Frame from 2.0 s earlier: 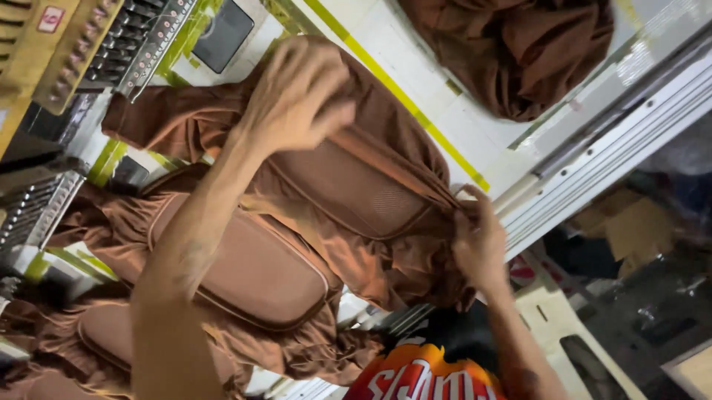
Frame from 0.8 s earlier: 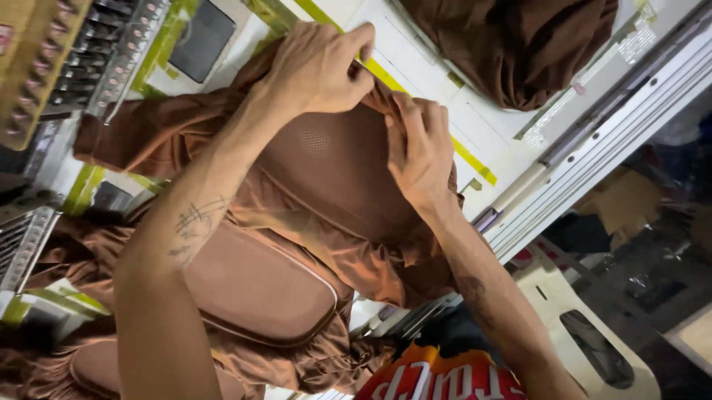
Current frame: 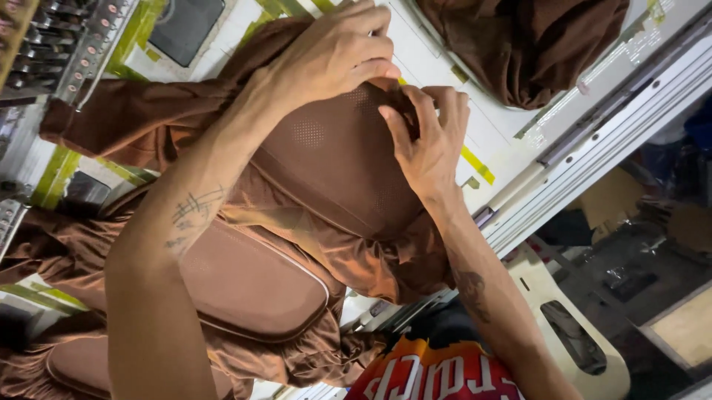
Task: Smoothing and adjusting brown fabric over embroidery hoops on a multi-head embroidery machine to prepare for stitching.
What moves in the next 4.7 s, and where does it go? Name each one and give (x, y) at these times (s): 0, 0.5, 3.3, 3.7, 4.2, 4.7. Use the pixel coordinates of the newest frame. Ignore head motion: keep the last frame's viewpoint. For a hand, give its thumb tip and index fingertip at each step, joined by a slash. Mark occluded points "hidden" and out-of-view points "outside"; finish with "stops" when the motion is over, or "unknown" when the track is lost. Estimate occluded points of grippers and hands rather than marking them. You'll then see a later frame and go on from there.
brown shirt on an embroidery hoop: (334, 156) (338, 165) (339, 169) (346, 171) (371, 188) (372, 193)
right hand: (395, 96)/(405, 92) (410, 78)/(405, 81) (330, 42)/(346, 43) (445, 148)/(430, 170) (458, 167)/(455, 168) (474, 177)/(467, 185)

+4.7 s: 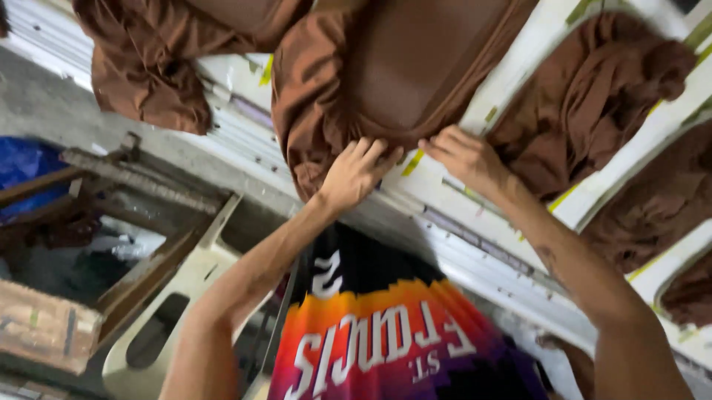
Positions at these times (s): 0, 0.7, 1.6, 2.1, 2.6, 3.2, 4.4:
brown shirt on an embroidery hoop: (400, 61) (416, 20) (410, 46) (426, 28) (409, 36) (421, 22) (419, 18)
left hand: (384, 161)/(401, 152) (479, 12)/outside outside unknown
right hand: (430, 149)/(420, 147) outside outside outside outside outside unknown

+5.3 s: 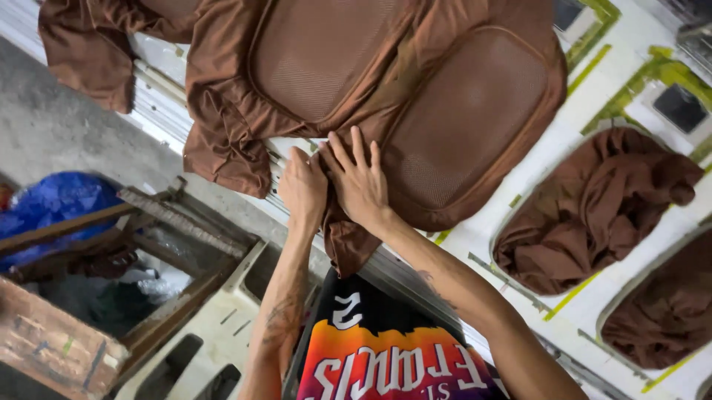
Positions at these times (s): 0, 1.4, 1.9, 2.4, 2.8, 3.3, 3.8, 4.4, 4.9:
brown shirt on an embroidery hoop: (456, 128) (463, 143) stops
brown shirt on an embroidery hoop: (587, 209) (587, 209) (587, 209) (582, 221) (596, 223) (583, 239) (583, 239) (598, 221) (629, 234)
left hand: (316, 159)/(309, 164) outside (515, 368)/(520, 340) (448, 232)/(450, 234) (617, 288)/(625, 264) (486, 359)/(473, 350) (447, 342)/(437, 332) (576, 250)/(575, 240) (624, 224)/(655, 200)
right hand: (335, 180)/(321, 148) (459, 288)/(477, 261) (621, 286)/(659, 283) outside (699, 231)/(705, 188) (637, 294)/(594, 274) unknown

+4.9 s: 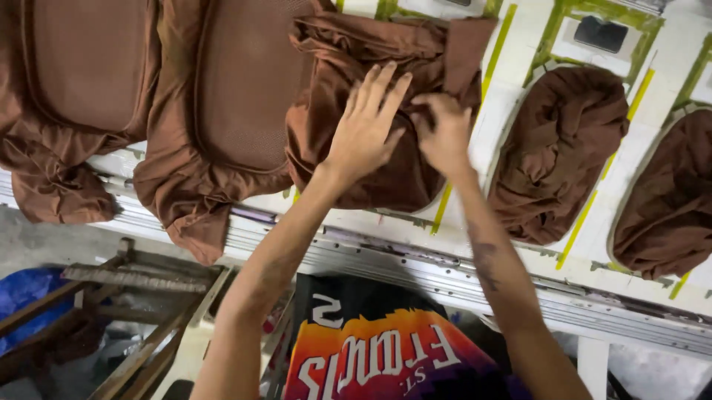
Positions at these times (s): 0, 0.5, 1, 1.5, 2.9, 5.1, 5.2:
brown shirt on an embroidery hoop: (384, 117) (395, 107) (376, 123) (382, 139) (408, 162) (410, 62) (410, 77)
left hand: (393, 110)/(399, 75) (349, 116)/(366, 105) (335, 215)/(332, 238) (328, 190)/(341, 194) (378, 212)/(372, 188) unknown
right hand: (418, 115)/(414, 101) (468, 84)/(471, 46) (391, 107)/(401, 60) (400, 185)/(397, 185) (385, 158)/(390, 110) (461, 21)/(465, 9) outside

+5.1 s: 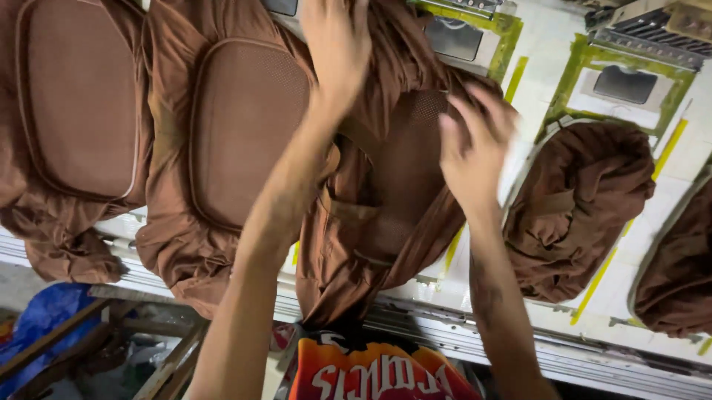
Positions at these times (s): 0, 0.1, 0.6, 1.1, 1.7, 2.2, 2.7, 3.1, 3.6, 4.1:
brown shirt on an embroidery hoop: (395, 172) (398, 175) (392, 168) (401, 171) (392, 166) (389, 177) (391, 199) (399, 187) (396, 195) (406, 170)
right hand: (454, 110)/(459, 95) (421, 79)/(435, 66) (405, 65)/(381, 41) (431, 53)/(410, 13) (423, 51)/(421, 12) (339, 89)/(344, 87) unknown

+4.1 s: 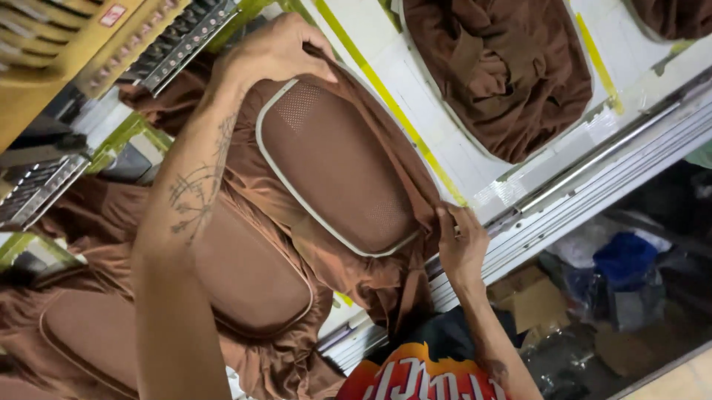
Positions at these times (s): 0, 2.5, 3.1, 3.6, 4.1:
brown shirt on an embroidery hoop: (334, 172) (329, 173) (339, 164) (316, 148) (347, 173)
right hand: (442, 209)/(443, 205) (336, 65)/(337, 56) (350, 33)/(388, 59) (362, 100)/(364, 103) (438, 194)/(429, 193)

